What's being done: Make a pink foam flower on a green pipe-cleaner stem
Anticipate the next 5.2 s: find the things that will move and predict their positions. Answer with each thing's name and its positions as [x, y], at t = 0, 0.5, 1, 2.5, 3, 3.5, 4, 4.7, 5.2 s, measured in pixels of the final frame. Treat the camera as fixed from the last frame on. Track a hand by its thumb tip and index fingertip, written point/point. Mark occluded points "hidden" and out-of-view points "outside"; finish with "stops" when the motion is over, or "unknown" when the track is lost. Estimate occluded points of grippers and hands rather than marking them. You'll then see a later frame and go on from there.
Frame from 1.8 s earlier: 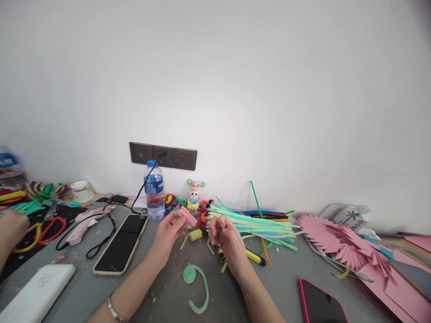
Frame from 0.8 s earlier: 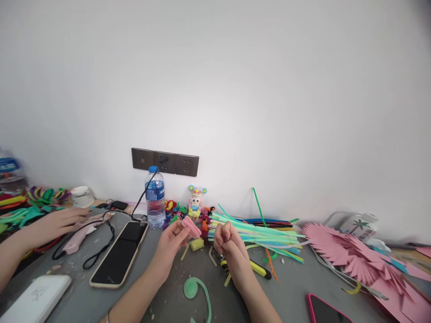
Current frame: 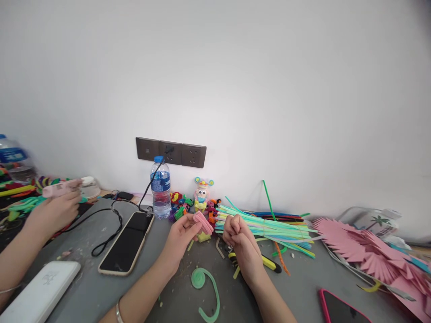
pink foam flower piece: [203, 223] [205, 224] [206, 225] [215, 237] [212, 231] [214, 234] [215, 231] [217, 231] [212, 229]
left hand: [203, 222]/[202, 223] [204, 224]/[204, 224] [207, 223]/[205, 226] [212, 235]/[207, 234] [206, 230]/[203, 231] [206, 230]/[207, 231] [211, 235]/[210, 242] [195, 219]/[201, 229] [215, 245]/[211, 226]
right hand: [232, 240]/[239, 234] [235, 240]/[242, 234] [233, 240]/[239, 233] [207, 239]/[212, 232] [212, 233]/[211, 227] [210, 236]/[213, 229] [208, 235]/[214, 229] [216, 228]/[218, 215] [218, 225]/[220, 212]

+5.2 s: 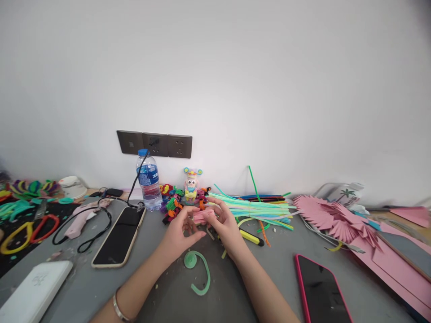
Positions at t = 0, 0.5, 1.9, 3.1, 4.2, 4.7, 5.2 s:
pink foam flower piece: [201, 216] [198, 218] [194, 214] [196, 216] [185, 206] [179, 207] [183, 204]
left hand: [204, 230]/[200, 213] [198, 220]/[195, 212] [193, 215]/[191, 206] [196, 222]/[195, 214] [182, 209]/[179, 205] [177, 210]/[175, 203] [178, 208]/[178, 204]
right hand: [205, 212]/[208, 200] [203, 215]/[202, 208] [199, 217]/[196, 208] [203, 216]/[201, 209] [219, 207]/[219, 214] unknown

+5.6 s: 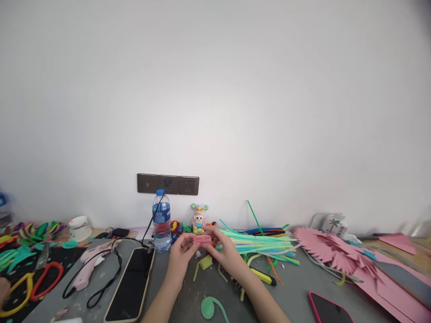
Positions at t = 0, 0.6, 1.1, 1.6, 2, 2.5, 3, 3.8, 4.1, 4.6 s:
pink foam flower piece: [202, 240] [205, 242] [205, 244] [207, 243] [206, 247] [205, 244] [204, 241] [203, 244] stops
left hand: [199, 242]/[197, 238] [202, 244]/[199, 243] [204, 246]/[200, 245] [210, 255]/[203, 245] [205, 252]/[201, 248] [203, 247]/[200, 245] [200, 243]/[198, 237] [198, 244]/[195, 239] [199, 244]/[196, 240] [199, 245]/[197, 245]
right hand: [205, 244]/[203, 231] [212, 242]/[208, 240] [212, 243]/[209, 241] [214, 240]/[212, 241] [214, 243]/[211, 243] [215, 239]/[212, 239] [213, 242]/[211, 239] [210, 245]/[210, 244] stops

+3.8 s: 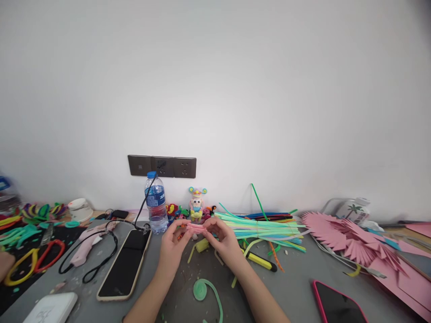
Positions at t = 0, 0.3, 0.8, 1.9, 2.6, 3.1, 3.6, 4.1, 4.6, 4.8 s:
left hand: [191, 229]/[189, 224] [192, 230]/[190, 225] [192, 230]/[190, 230] [196, 231]/[193, 226] [200, 235]/[197, 229] [198, 234]/[201, 230] [198, 234]/[198, 230] [200, 237]/[201, 234] stops
right hand: [204, 231]/[204, 230] [203, 231]/[204, 232] [203, 232]/[204, 233] [197, 236]/[202, 237] [201, 232]/[202, 236] [201, 233]/[203, 238] [201, 232]/[203, 228] [202, 235]/[203, 235] [200, 235]/[199, 234] [200, 236]/[200, 237]

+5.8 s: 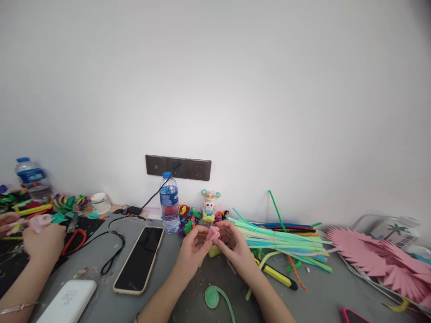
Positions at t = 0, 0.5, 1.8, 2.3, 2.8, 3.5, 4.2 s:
left hand: [215, 239]/[213, 236] [216, 239]/[216, 238] [206, 232]/[205, 228] [207, 234]/[205, 234] stops
right hand: [214, 238]/[216, 229] [217, 237]/[214, 224] [223, 232]/[220, 229] [222, 233]/[222, 235] [222, 232]/[222, 232] [221, 239]/[223, 239] [220, 239]/[222, 241]

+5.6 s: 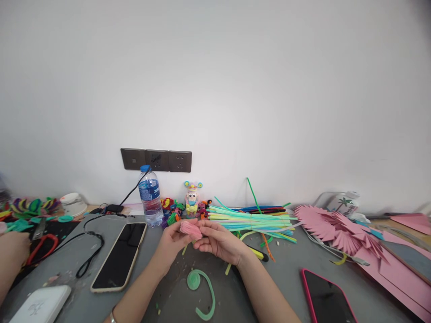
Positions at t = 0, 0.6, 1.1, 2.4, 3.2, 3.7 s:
teal green pipe cleaner: [222, 205] [222, 205] [223, 207] [250, 194] [264, 191] [226, 197]
left hand: [195, 234]/[195, 221] [190, 227]/[190, 215] [198, 234]/[194, 228] [200, 238]/[200, 228] stops
right hand: [199, 227]/[196, 228] [237, 203]/[233, 201] [230, 211]/[224, 211] [237, 204]/[240, 199] [250, 201]/[251, 205] [234, 209]/[233, 207]

